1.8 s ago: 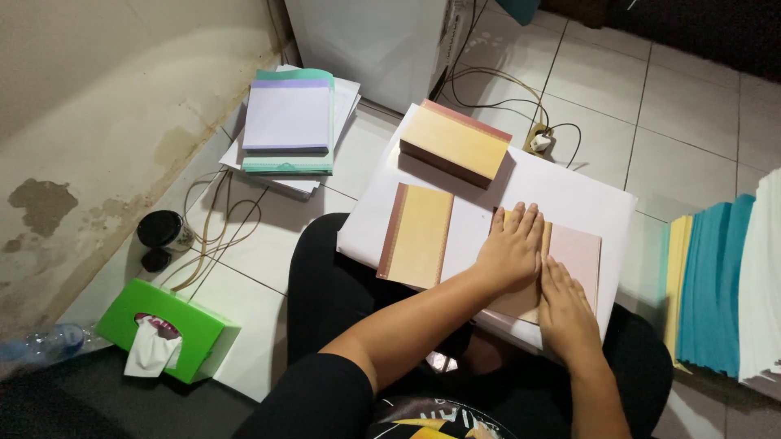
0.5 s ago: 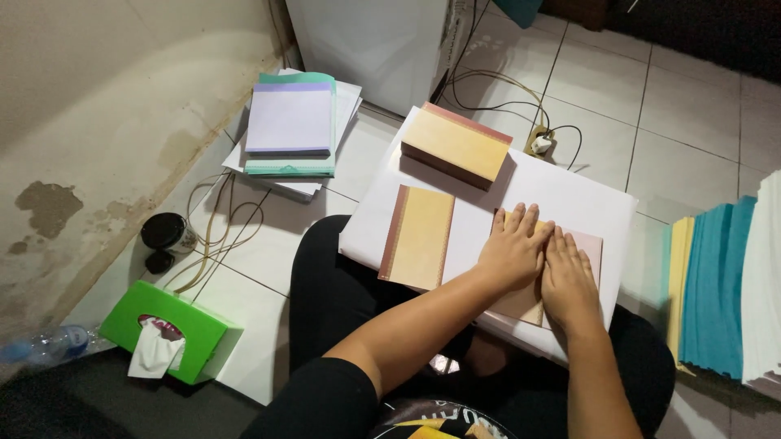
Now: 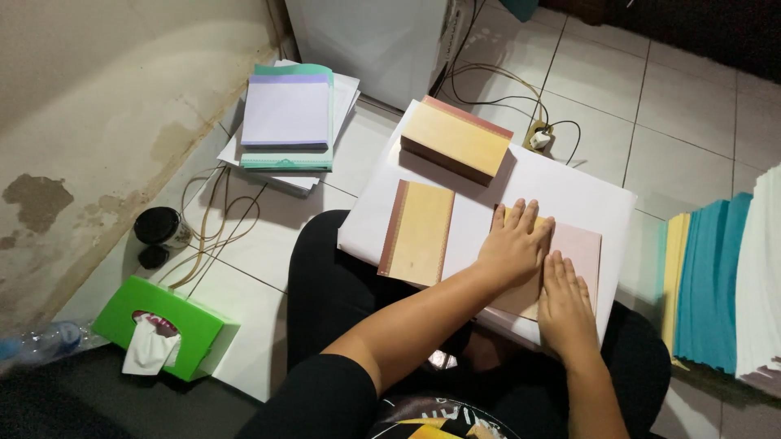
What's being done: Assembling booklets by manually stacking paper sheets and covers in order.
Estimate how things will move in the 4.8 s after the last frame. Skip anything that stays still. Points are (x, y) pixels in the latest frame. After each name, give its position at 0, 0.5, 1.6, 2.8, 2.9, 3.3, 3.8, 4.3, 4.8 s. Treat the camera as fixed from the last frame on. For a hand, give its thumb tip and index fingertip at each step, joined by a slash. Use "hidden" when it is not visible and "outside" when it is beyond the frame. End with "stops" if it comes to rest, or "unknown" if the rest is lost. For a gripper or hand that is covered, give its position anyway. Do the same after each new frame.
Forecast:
yellow and pink paper cover with brown border: (519, 263) (518, 264) (519, 265) (492, 275) (484, 285) (425, 229) (416, 227) stops
yellow and pink paper cover with brown border: (575, 252) (575, 252) (575, 252) (575, 252) (575, 252) (575, 252) (575, 252) (575, 252) (550, 272)
left hand: (548, 243)/(552, 217) (543, 243)/(553, 223) (540, 247)/(554, 224) (487, 322)/(519, 286) (482, 326)/(505, 301) (433, 250)/(449, 229) (502, 271)/(506, 243) (541, 294)/(552, 261) (546, 296)/(548, 255)
right hand: (546, 289)/(549, 257) (549, 272)/(551, 241) (544, 289)/(545, 258) (546, 278)/(546, 247) (547, 278)/(546, 247) (547, 280)/(547, 250) (547, 280)/(546, 249) (552, 280)/(550, 250) (574, 293)/(597, 277)

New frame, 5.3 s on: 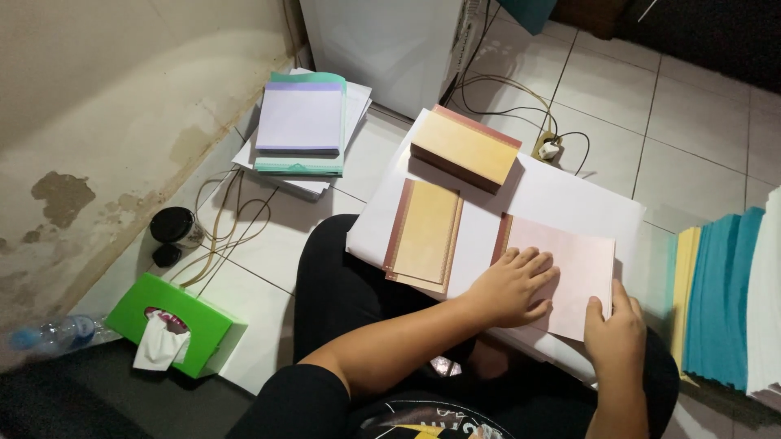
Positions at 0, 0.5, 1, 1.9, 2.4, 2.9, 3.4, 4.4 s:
yellow and pink paper cover with brown border: (553, 276) (554, 276) (537, 272) (535, 274) (530, 274) stops
left hand: (550, 305)/(556, 270) (550, 306)/(555, 271) (535, 259)/(535, 240) (544, 261)/(556, 233) (543, 254)/(552, 229) (553, 258)/(562, 231) stops
right hand: (596, 299)/(615, 278) (596, 297)/(602, 277) (548, 300)/(548, 271) (548, 314)/(545, 283) (556, 268)/(552, 236) (552, 317)/(552, 279) (555, 291)/(556, 257) (547, 322)/(554, 289)

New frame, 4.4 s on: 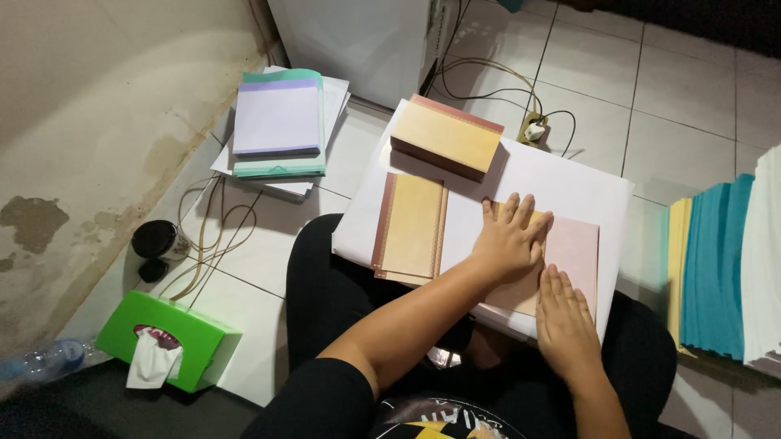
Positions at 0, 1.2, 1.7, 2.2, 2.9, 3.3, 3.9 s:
yellow and pink paper cover with brown border: (514, 260) (424, 231) stops
yellow and pink paper cover with brown border: (572, 252) (572, 252) (572, 252) (572, 252) (572, 252) (541, 269) (541, 250)
left hand: (540, 241)/(550, 212) (431, 285)/(449, 242) (349, 221)/(346, 203) (381, 231)/(376, 186) (545, 321)/(554, 266) (544, 323)/(555, 265) (536, 295)/(543, 258)
right hand: (539, 307)/(543, 272) (541, 262)/(551, 237) (590, 269)/(620, 263) (591, 267)/(620, 256) (580, 278)/(601, 265) (570, 291)/(599, 279) (598, 282)/(560, 255)

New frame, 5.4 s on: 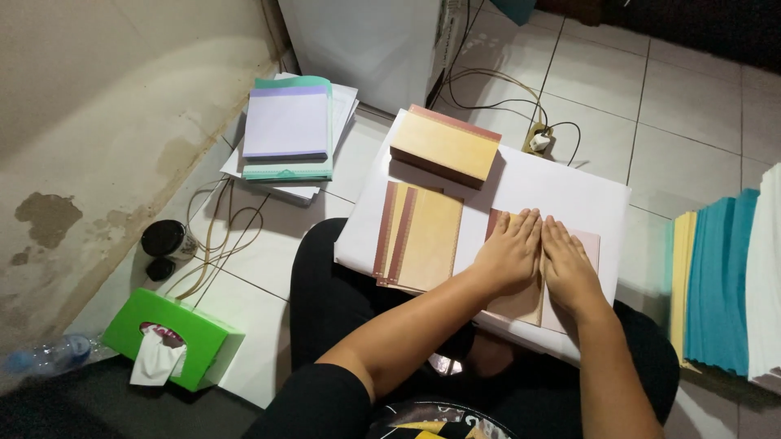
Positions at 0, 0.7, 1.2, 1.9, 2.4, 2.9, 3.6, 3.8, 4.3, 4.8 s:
yellow and pink paper cover with brown border: (512, 268) (516, 267) (516, 267) (516, 266) (516, 269) (517, 268) (514, 268) (503, 279) (431, 235) (402, 234)
left hand: (534, 254)/(541, 222) (545, 256)/(550, 223) (545, 254)/(551, 222) (536, 250)/(547, 223) (535, 252)/(545, 222) (541, 254)/(552, 223) (531, 257)/(547, 228) (526, 342)/(538, 282) (431, 278)/(459, 254) (522, 319)/(529, 271)
right hand: (548, 255)/(541, 224) (540, 323)/(541, 283) (542, 306)/(546, 270) (544, 297)/(545, 263) (546, 258)/(550, 228) (542, 303)/(546, 269) (547, 286)/(543, 254) (553, 283)/(551, 249) (549, 283)/(546, 253) (549, 282)/(545, 253)

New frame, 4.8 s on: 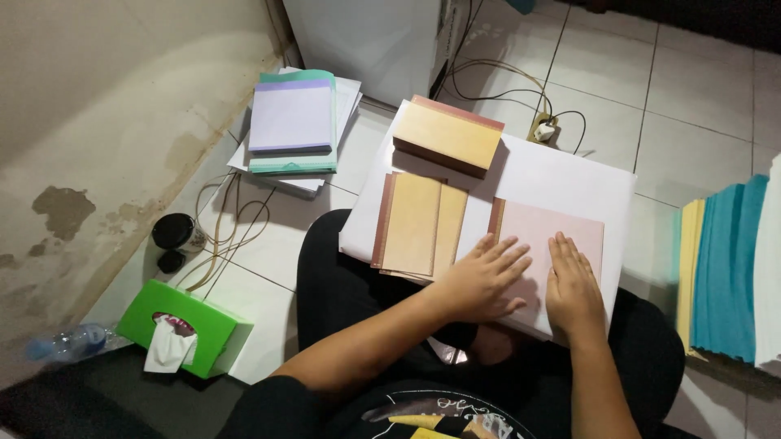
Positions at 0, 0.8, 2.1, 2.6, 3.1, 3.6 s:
yellow and pink paper cover with brown border: (541, 256) (543, 253) (515, 256) stops
left hand: (526, 306)/(533, 258) (538, 304)/(540, 289) (527, 241)/(535, 213) (528, 240)/(540, 212) (532, 241)/(542, 215) (537, 234)/(543, 205)
right hand: (553, 270)/(550, 241) (601, 285)/(611, 265) (542, 264)/(535, 229) (542, 273)/(534, 237) (543, 273)/(536, 239) (541, 306)/(536, 267)

